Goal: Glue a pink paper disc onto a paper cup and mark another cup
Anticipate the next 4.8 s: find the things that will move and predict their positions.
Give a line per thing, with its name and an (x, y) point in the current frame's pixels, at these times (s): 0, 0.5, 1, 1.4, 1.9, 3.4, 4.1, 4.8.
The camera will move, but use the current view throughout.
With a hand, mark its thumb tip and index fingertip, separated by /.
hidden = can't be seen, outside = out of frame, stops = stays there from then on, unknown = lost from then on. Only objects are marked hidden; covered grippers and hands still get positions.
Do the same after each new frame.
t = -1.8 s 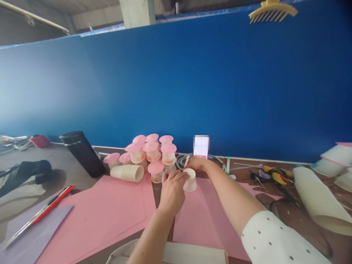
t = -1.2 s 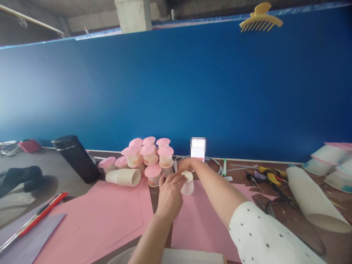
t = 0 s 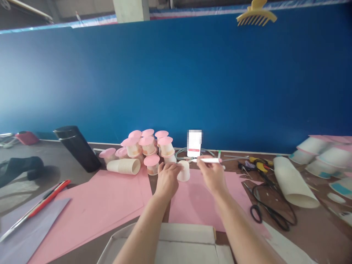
white paper cup: (184, 171) (184, 170) (184, 169) (184, 169) (184, 169) (184, 170) (183, 171) (176, 171)
white marker with pink end: (208, 160) (186, 187) (182, 184) (182, 184) (183, 184) (202, 181) (213, 173) (217, 172)
left hand: (173, 175)/(185, 168) (174, 174)/(185, 167) (175, 175)/(185, 167) (175, 175)/(185, 167) (175, 174)/(185, 168) (174, 174)/(185, 166) (175, 175)/(185, 168) (179, 174)/(175, 158)
right hand: (200, 158)/(198, 158) (183, 185)/(179, 180) (181, 185)/(178, 177) (181, 186)/(178, 178) (183, 185)/(179, 179) (200, 180)/(199, 179) (209, 171)/(208, 168) (213, 168)/(213, 164)

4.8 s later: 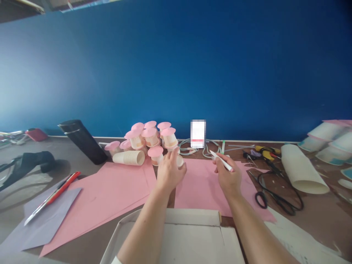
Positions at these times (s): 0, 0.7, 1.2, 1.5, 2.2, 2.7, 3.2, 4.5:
white paper cup: (179, 161) (170, 164) (169, 161) (172, 163) (164, 171) (169, 170) (160, 161) (148, 175)
white marker with pink end: (222, 161) (217, 162) (216, 162) (215, 163) (214, 163) (213, 163) (211, 164) (213, 162)
left hand: (183, 164)/(179, 148) (171, 164)/(170, 156) (174, 161)/(169, 150) (177, 166)/(173, 155) (151, 170)/(153, 170) (164, 179)/(164, 165) (165, 165)/(155, 158) (170, 171)/(171, 170)
right hand: (217, 157)/(217, 154) (212, 160)/(212, 155) (212, 160)/(211, 156) (211, 161)/(210, 156) (210, 161)/(209, 157) (208, 161)/(207, 158) (206, 163)/(205, 158) (209, 158)/(206, 157)

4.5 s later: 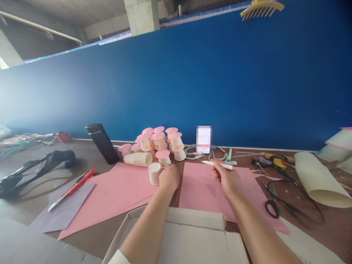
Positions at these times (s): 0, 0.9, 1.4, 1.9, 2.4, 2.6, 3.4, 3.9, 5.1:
white paper cup: (155, 174) (155, 174) (155, 174) (155, 174) (155, 174) (155, 174) (155, 174) hidden (193, 166)
white marker with pink end: (218, 165) (207, 169) (209, 167) (211, 166) (210, 166) (210, 166) (224, 163) (223, 164) (221, 168)
pink marker cap: hidden (191, 170) (193, 171) (195, 172) (196, 173) (196, 173) (192, 178) stops
left hand: (176, 173)/(177, 173) (191, 172)/(192, 170) (193, 172)/(194, 172) (195, 174)/(196, 174) (195, 174)/(198, 177) (195, 174)/(198, 177) (193, 176)/(193, 173) (168, 165)/(154, 151) (192, 163)/(182, 152)
right hand: (214, 161)/(212, 160) (202, 165)/(202, 176) (203, 164)/(203, 175) (206, 163)/(203, 166) (204, 164)/(202, 170) (204, 164)/(202, 171) (215, 162)/(212, 165) (213, 162)/(211, 169) (210, 162)/(210, 160)

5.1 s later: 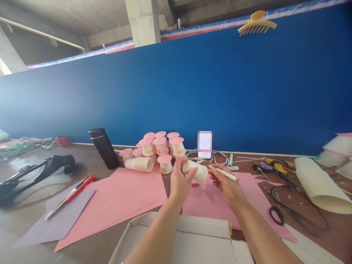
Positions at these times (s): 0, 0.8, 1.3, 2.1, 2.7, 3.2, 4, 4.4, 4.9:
white paper cup: (196, 172) (212, 153) (199, 158) (201, 162) (221, 169) (201, 163) (199, 167) stops
white marker with pink end: (224, 173) (238, 174) (230, 173) (224, 182) (242, 178) (225, 165) (208, 153) (206, 151) (212, 151)
left hand: (195, 168)/(185, 157) (209, 169)/(210, 171) (198, 167)/(198, 168) (205, 169)/(205, 170) (226, 182)/(222, 178) (200, 171)/(200, 171) stops
right hand: (213, 167)/(212, 165) (222, 164)/(227, 162) (220, 165)/(221, 159) (213, 173)/(215, 170) (231, 166)/(231, 163) unknown

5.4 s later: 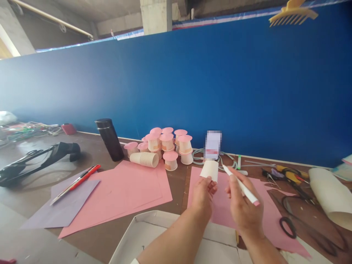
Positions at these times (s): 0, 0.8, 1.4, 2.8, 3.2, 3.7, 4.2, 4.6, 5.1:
white paper cup: (210, 171) (214, 170) stops
left hand: (211, 175)/(210, 177) (213, 175)/(212, 178) (214, 176)/(212, 177) (220, 178)/(218, 179) stops
right hand: (231, 180)/(229, 171) (227, 181)/(229, 180) stops

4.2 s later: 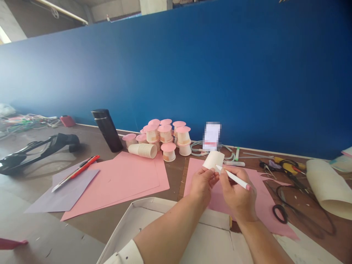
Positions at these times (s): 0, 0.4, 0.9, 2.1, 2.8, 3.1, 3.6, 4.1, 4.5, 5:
white marker with pink end: (234, 177) (233, 177) (234, 176) hidden (229, 177) (229, 177) (228, 177) (229, 178) (242, 177) (237, 177)
left hand: (217, 168)/(214, 169) (217, 168)/(214, 170) (216, 168)/(213, 170) (212, 168)/(213, 168) (211, 167)/(212, 168) (209, 167)/(211, 168) (209, 167)/(211, 168) (209, 166)/(209, 168) (206, 166)/(209, 165) (211, 169)/(209, 165)

